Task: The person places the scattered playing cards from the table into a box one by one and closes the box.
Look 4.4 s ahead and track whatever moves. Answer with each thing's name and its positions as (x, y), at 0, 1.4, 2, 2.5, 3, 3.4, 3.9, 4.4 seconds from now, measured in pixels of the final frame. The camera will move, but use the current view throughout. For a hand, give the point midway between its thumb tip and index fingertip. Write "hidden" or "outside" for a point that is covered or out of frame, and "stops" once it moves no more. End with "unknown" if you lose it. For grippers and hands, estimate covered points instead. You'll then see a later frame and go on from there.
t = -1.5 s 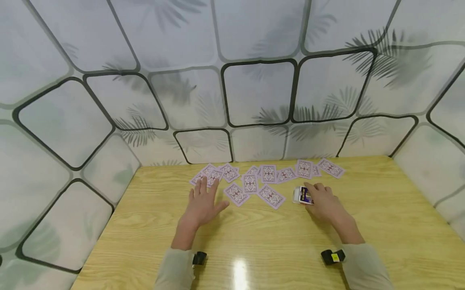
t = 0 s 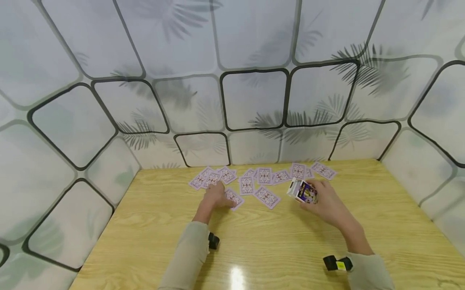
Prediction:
purple playing card box: (306, 193) (289, 183) (284, 186) (281, 188) stops
purple-backed playing card: (232, 198) (236, 180) (246, 177) (256, 181) (256, 179) (256, 180) (260, 182) (263, 184)
left hand: (228, 195) (231, 175) (239, 169) (249, 174) (249, 174) (248, 174) (254, 176) (258, 176)
right hand: (303, 192) (285, 182) (278, 184) stops

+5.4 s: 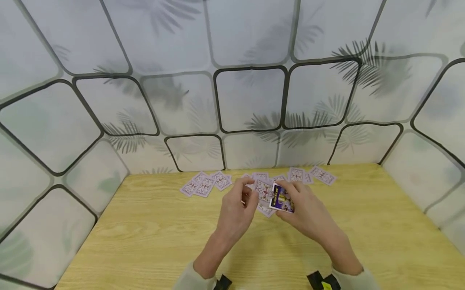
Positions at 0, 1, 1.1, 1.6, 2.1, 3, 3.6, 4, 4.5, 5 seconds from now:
purple-backed playing card: (262, 193) (262, 194) (262, 194) (261, 195) (263, 194) (263, 192) (271, 194) (273, 194) hidden hidden
left hand: (255, 187) (256, 188) (256, 188) (255, 188) (256, 188) (252, 186) (267, 193) (270, 197) (274, 201) (276, 203)

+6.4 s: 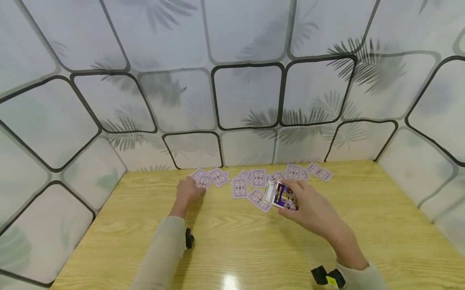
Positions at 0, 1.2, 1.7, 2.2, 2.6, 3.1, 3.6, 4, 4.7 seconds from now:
purple-backed playing card: (202, 182) (205, 173) (220, 171) (236, 177) (241, 181) (250, 186) (255, 189) (257, 189) (263, 188)
left hand: (201, 188) (203, 175) (219, 173) (234, 180) (238, 182) (246, 185) (247, 183) (250, 183) (258, 183)

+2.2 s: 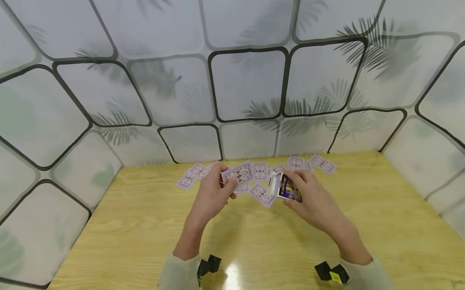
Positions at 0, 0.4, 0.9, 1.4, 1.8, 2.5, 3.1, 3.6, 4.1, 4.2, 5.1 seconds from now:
purple playing card box: (290, 188) (290, 186) (288, 190) (286, 191) (286, 191) (285, 192) (285, 193) (283, 192) stops
purple-backed playing card: (237, 175) (243, 180) (252, 185) (258, 187) (261, 187) (267, 188) (271, 189) (270, 190) (269, 191) (269, 191) hidden
left hand: (235, 177) (239, 179) (248, 183) (248, 180) (252, 180) (261, 180) (265, 182) (267, 184) (268, 185) stops
right hand: (284, 187) (285, 186) (282, 189) (280, 190) (280, 191) (279, 191) (279, 193) (277, 193) stops

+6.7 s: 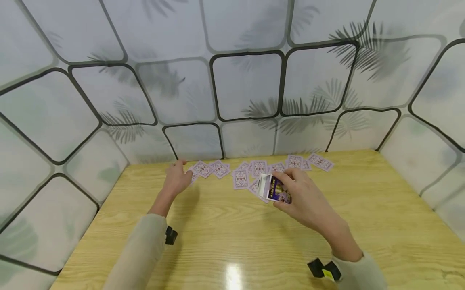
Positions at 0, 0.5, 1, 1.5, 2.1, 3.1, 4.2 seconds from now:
purple-backed playing card: (190, 176) (189, 181) (181, 186) (188, 191) (193, 203) (204, 219) (205, 213)
purple-backed playing card: (201, 169) (200, 170) (187, 173) (183, 170) stops
left hand: (189, 165) (188, 183) (185, 192) (190, 194) (195, 203) (207, 213) (208, 206)

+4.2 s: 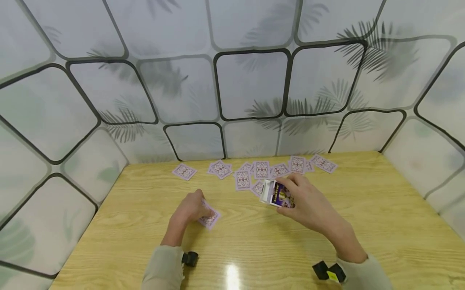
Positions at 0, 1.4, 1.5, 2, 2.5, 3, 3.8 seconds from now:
purple playing card box: (283, 195) (280, 196) (280, 196) (277, 198) stops
purple-backed playing card: (208, 215) (235, 195) (236, 195) (242, 196) (246, 194) (247, 192) (251, 196)
left hand: (209, 208) (234, 187) (235, 187) (240, 187) (243, 187) (244, 185) (248, 184)
right hand: (276, 195) (273, 196) (273, 196) (270, 198) stops

